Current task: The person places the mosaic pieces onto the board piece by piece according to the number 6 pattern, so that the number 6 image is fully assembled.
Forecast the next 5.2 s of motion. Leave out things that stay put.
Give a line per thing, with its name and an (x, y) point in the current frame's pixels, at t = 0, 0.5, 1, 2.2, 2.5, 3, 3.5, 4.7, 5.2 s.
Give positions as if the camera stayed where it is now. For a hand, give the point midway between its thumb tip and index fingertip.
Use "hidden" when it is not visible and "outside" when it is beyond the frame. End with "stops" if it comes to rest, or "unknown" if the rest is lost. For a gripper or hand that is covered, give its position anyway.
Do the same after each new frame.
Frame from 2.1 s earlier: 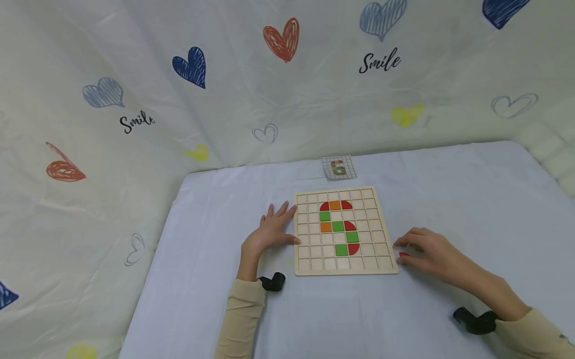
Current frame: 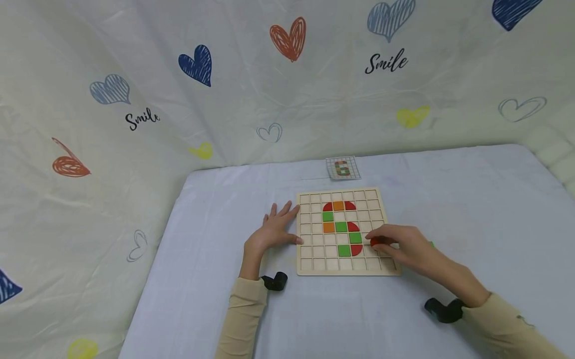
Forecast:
red quarter-circle mosaic piece: (376, 241) (356, 241) (337, 246) (331, 248) stops
green square mosaic piece: (430, 245) (430, 245) (430, 245) (430, 245) (430, 245) (430, 245) (430, 245) (423, 244) (415, 244)
right hand: (378, 246) (361, 246) (341, 246) (335, 249) (348, 247) (383, 246) (420, 245) (425, 248) (417, 242)

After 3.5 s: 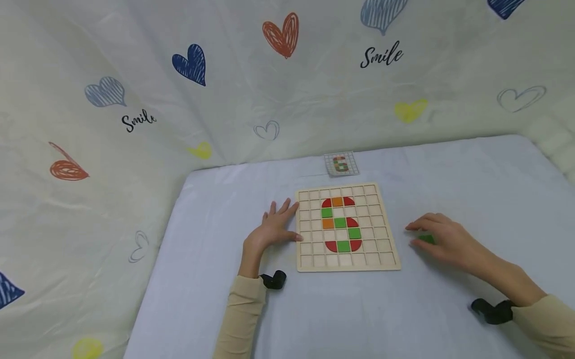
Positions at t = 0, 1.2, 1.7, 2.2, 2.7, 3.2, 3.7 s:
green square mosaic piece: (427, 239) (421, 239) (412, 239) (390, 238) (373, 233) (353, 233) (337, 235)
right hand: (418, 239) (423, 242) (415, 237) (398, 234) (382, 232) (364, 234) (346, 236)

